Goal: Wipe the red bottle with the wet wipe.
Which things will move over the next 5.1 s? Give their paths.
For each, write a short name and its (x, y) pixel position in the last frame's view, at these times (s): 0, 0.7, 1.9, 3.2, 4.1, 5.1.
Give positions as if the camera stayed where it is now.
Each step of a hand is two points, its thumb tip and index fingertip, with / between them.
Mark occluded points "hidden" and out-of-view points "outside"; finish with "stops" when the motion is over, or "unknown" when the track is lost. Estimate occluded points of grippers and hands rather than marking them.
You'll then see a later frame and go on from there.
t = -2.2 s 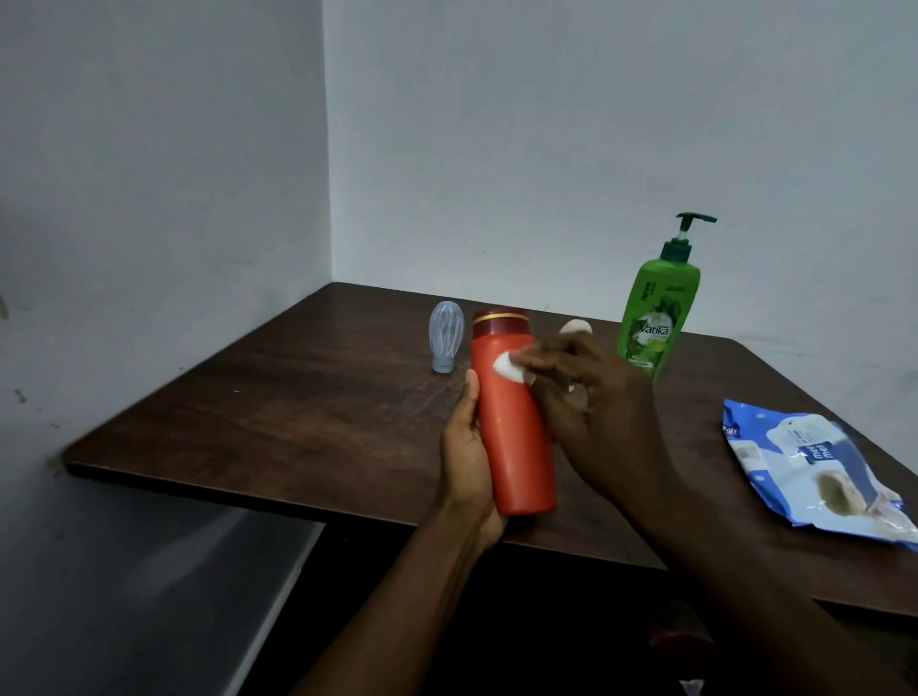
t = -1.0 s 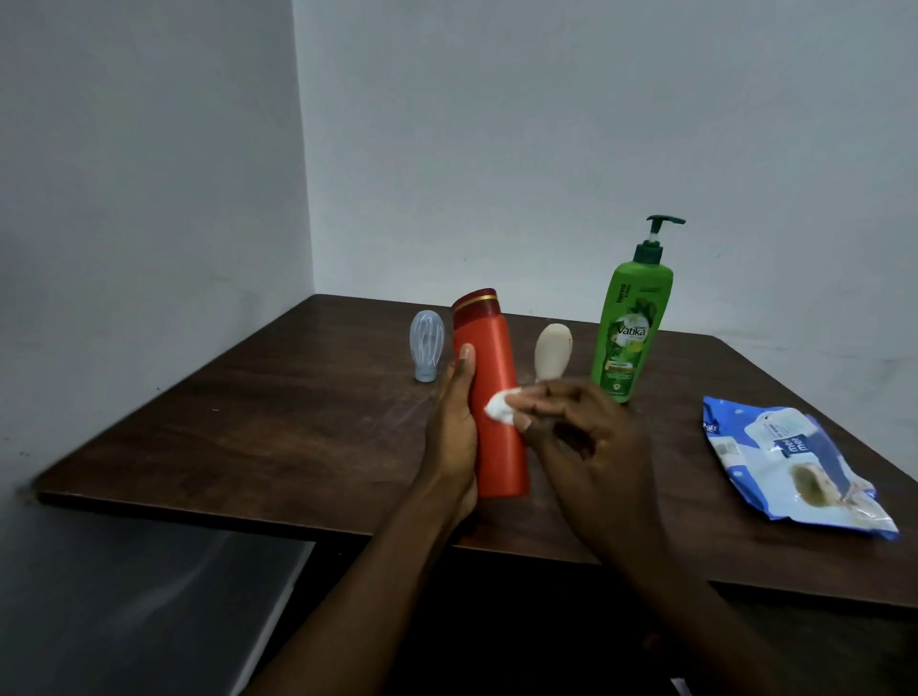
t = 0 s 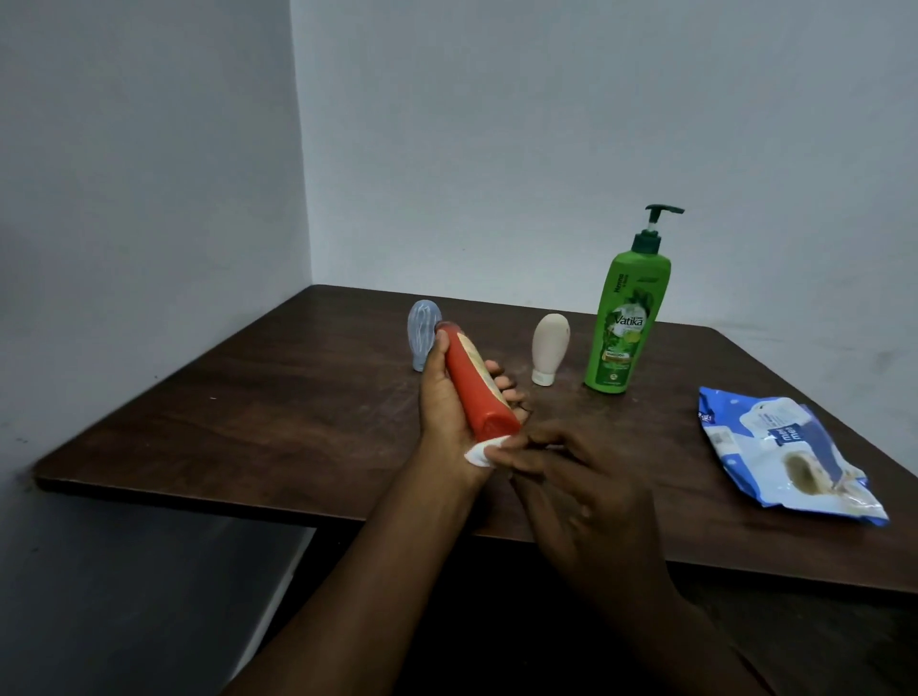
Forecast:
red shampoo bottle: (476, 383) (476, 395) (507, 400) (513, 405) (509, 410) (510, 415)
white wet wipe: (485, 452) (502, 443) (504, 379) (543, 317) (511, 350) (537, 326)
left hand: (454, 324)/(498, 371) (442, 342)/(492, 375) (479, 362)/(527, 369) (497, 358)/(515, 354) (527, 368)/(529, 339) (481, 352)/(536, 370)
right hand: (520, 463)/(502, 436) (530, 458)/(521, 427) (522, 383)/(512, 364) (551, 318)/(552, 306) (528, 356)/(524, 337) (542, 317)/(541, 309)

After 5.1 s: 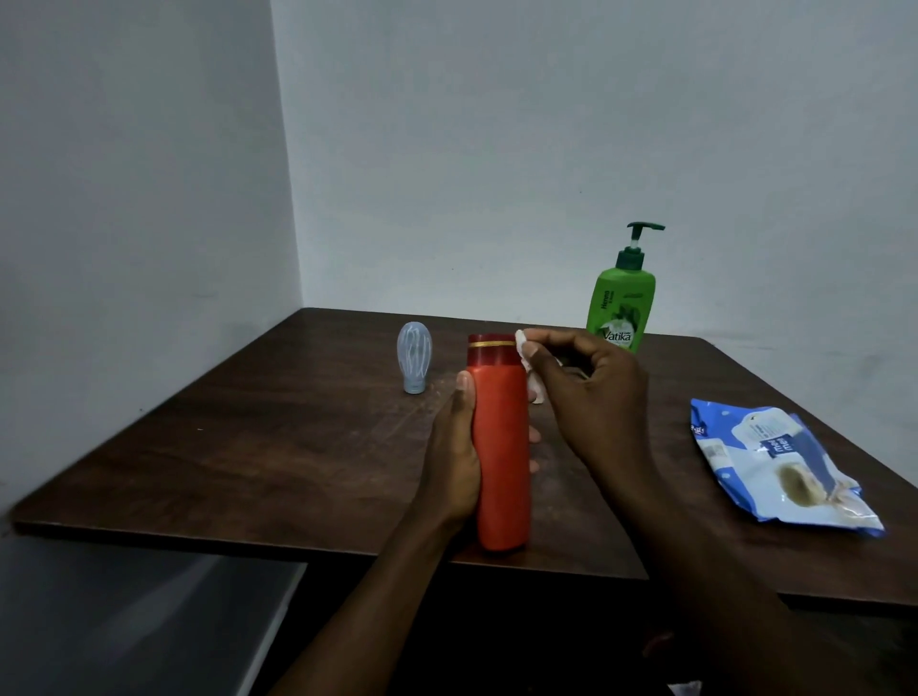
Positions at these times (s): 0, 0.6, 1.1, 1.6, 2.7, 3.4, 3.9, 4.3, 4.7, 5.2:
red shampoo bottle: (501, 439) (501, 440) (503, 442) (503, 442) (490, 434) (485, 429) (505, 431) (506, 425) (496, 402) (474, 346)
white wet wipe: (524, 349) (519, 357) (505, 375) (494, 381) (495, 512) (477, 479) (502, 358) (486, 468) (534, 451) (514, 430)
left hand: (468, 377)/(525, 393) (465, 376)/(508, 396) (466, 379)/(508, 384) (468, 371)/(521, 385) (453, 368)/(516, 397) (466, 372)/(495, 377) (480, 356)/(517, 365) (474, 356)/(506, 369) (479, 342)/(498, 340) (462, 300)/(478, 294)
right hand: (529, 340)/(527, 331) (526, 358)/(525, 347) (520, 373)/(517, 361) (509, 370)/(491, 364) (519, 536)/(487, 519) (512, 486)/(483, 471) (519, 360)/(506, 341) (513, 476)/(488, 461) (535, 447)/(523, 434) (526, 426)/(512, 413)

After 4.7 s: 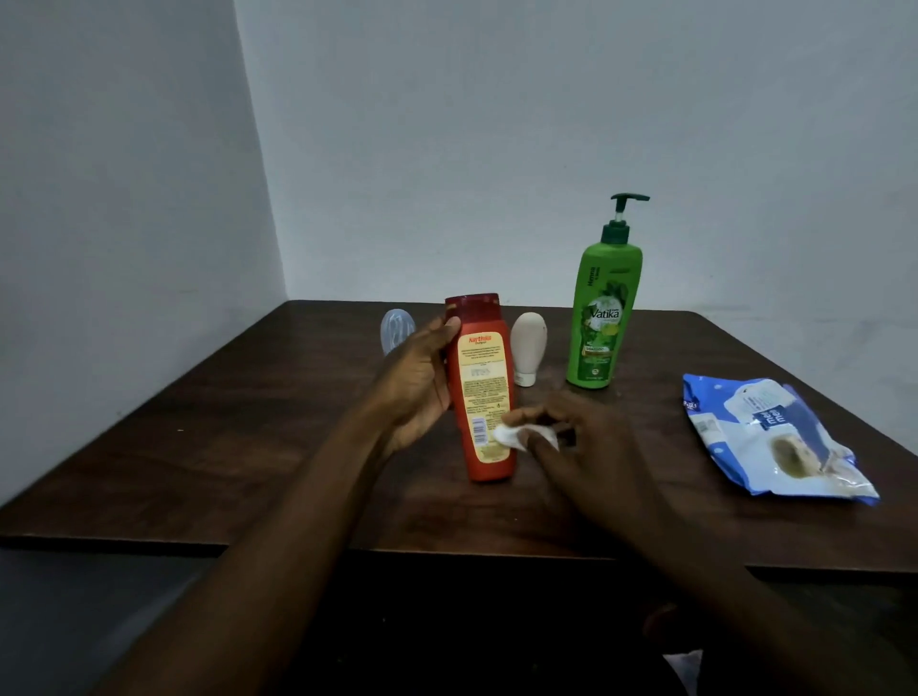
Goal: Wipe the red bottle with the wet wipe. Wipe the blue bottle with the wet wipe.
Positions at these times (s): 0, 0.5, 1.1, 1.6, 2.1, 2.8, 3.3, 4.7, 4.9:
red shampoo bottle: (480, 387) (458, 331) (450, 324) (455, 320) stops
white wet wipe: (519, 436) (501, 415) (493, 354) (489, 366) (487, 371) (487, 369) (486, 369) (503, 366) (524, 365)
small blue squeeze bottle: (396, 334) (396, 334) (396, 334) (396, 334) (396, 334) (396, 334) (396, 334) (440, 371) (477, 388)
left hand: (460, 327)/(479, 323) (442, 284)/(459, 276) (432, 282)/(450, 274) (438, 279)/(454, 270) (439, 280)/(459, 273) (457, 295)/(456, 260) (459, 293)/(457, 259) (466, 421)/(428, 383) (497, 448)/(462, 418)
right hand: (521, 431)/(508, 419) (513, 410)/(498, 398) (503, 349)/(495, 338) (497, 360)/(492, 349) (492, 364)/(488, 352) (493, 362)/(487, 350) (491, 363)/(488, 349) (509, 363)/(509, 342) (529, 358)/(538, 331)

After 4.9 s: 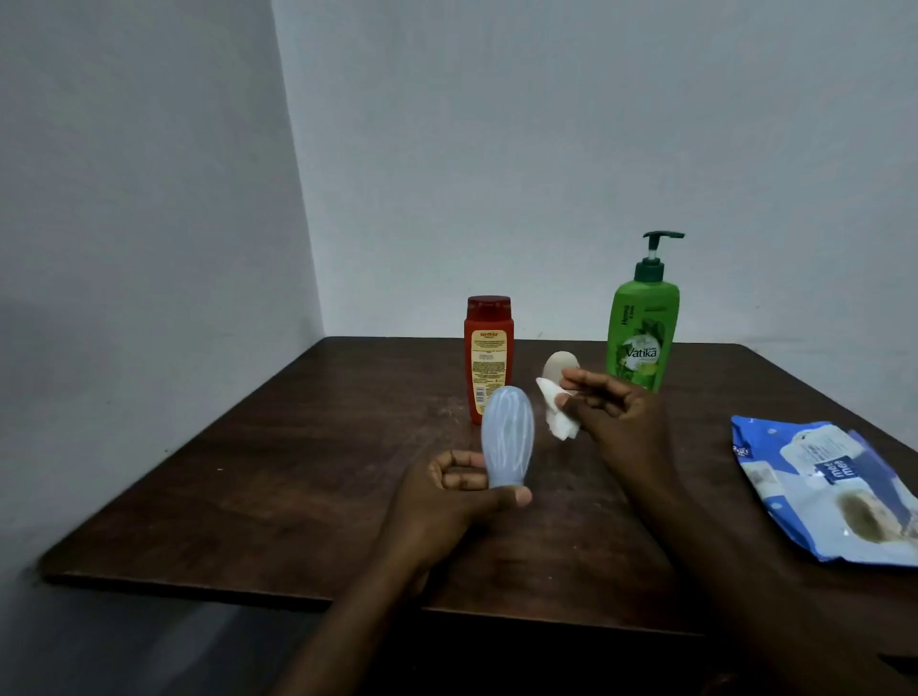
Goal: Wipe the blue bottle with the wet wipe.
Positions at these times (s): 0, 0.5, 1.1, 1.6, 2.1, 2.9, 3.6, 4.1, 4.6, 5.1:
white wet wipe: (556, 408) (533, 406) (501, 449) (500, 465) (500, 405) (498, 440) (504, 446) (515, 467) (511, 386) (488, 424)
small blue squeeze bottle: (506, 438) (524, 451) (510, 452) (516, 449) (512, 459) (514, 446) (503, 439) (511, 437) (510, 444) (485, 441)
left hand: (530, 498)/(493, 463) (552, 510)/(512, 477) (535, 506)/(501, 477) (530, 513)/(507, 482) (541, 511)/(506, 477) (534, 501)/(504, 468) (526, 490)/(498, 462) (525, 493)/(507, 459) (520, 495)/(504, 465) (485, 471)/(490, 438)
right hand: (562, 400)/(570, 372) (548, 415)/(538, 387) (534, 468)/(507, 451) (519, 475)/(504, 458) (516, 408)/(497, 395) (528, 459)/(506, 436) (540, 462)/(507, 436) (542, 493)/(525, 456) (528, 379)/(514, 364) (505, 444)/(494, 422)

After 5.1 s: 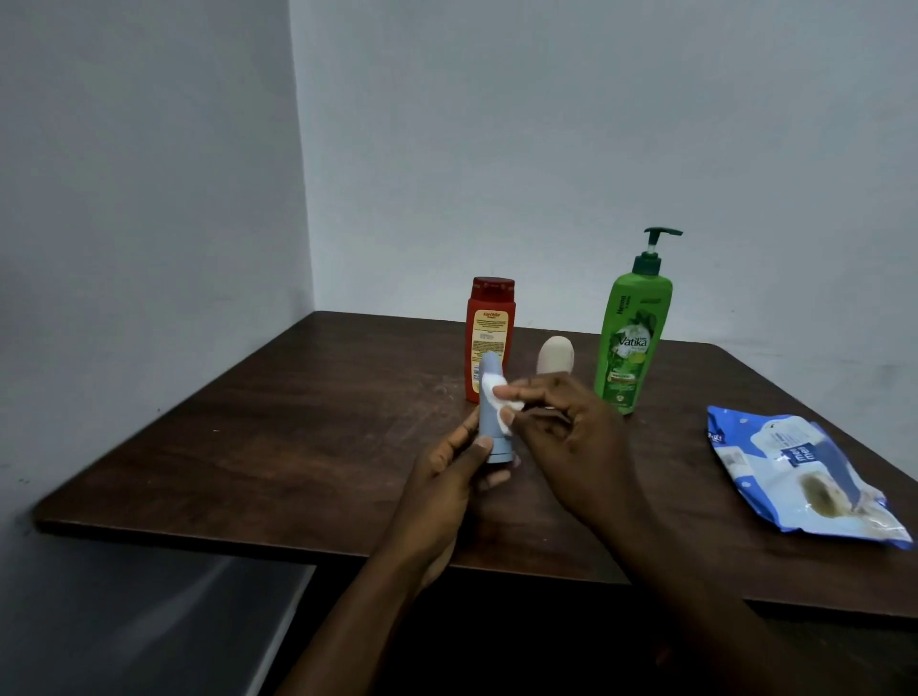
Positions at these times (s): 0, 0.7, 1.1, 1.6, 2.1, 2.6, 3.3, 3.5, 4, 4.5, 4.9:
white wet wipe: (498, 393) (492, 355) (474, 400) (475, 418) (480, 363) (470, 407) (468, 387) (465, 429) (497, 348) (458, 423) (509, 353)
small blue squeeze bottle: (493, 409) (491, 408) (483, 403) (484, 398) (475, 399) (471, 396) (464, 404) (468, 399) (488, 402) (486, 391) (498, 405)
left hand: (490, 438)/(494, 409) (470, 434)/(488, 414) (463, 433)/(490, 418) (464, 415)/(495, 414) (460, 414)/(487, 412) (449, 412)/(484, 416) (450, 407)/(487, 424) (433, 395)/(478, 375) (479, 398)/(507, 423) (489, 463)/(500, 449) (512, 427)/(502, 406)
right hand: (512, 412)/(503, 391) (509, 362)/(497, 342) (501, 420)/(482, 402) (501, 419)/(482, 400) (504, 376)/(487, 354) (498, 418)/(476, 396) (491, 397)/(474, 377) (491, 443)/(472, 421) (520, 354)/(499, 337) (482, 444)/(460, 433) (532, 352)/(509, 337)

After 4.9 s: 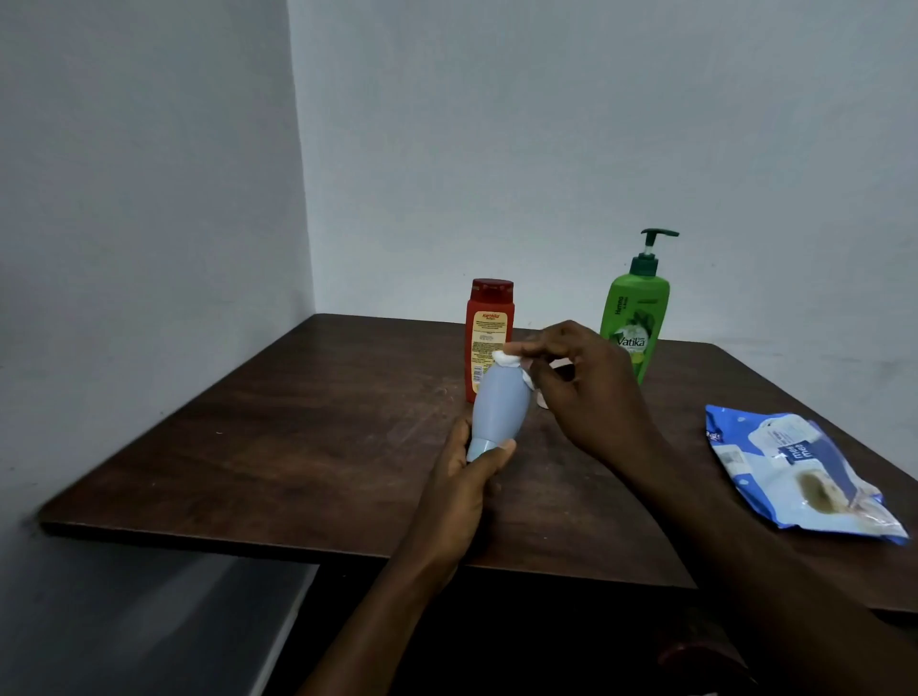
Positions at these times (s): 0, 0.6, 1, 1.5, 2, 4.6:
white wet wipe: (508, 360) (485, 427) (496, 386) (494, 366) (496, 393) (486, 401)
small blue squeeze bottle: (498, 412) (477, 408) (489, 414) (490, 416) (489, 409) (477, 402)
left hand: (511, 434)/(502, 413) (486, 413)/(491, 434) (491, 425)/(493, 399) (477, 426)/(479, 392) (493, 423)/(473, 388) (451, 408)/(495, 431)
right hand: (531, 359)/(508, 345) (504, 441)/(487, 422) (514, 393)/(503, 374) (520, 358)/(493, 351) (528, 406)/(508, 384) (517, 408)/(493, 391)

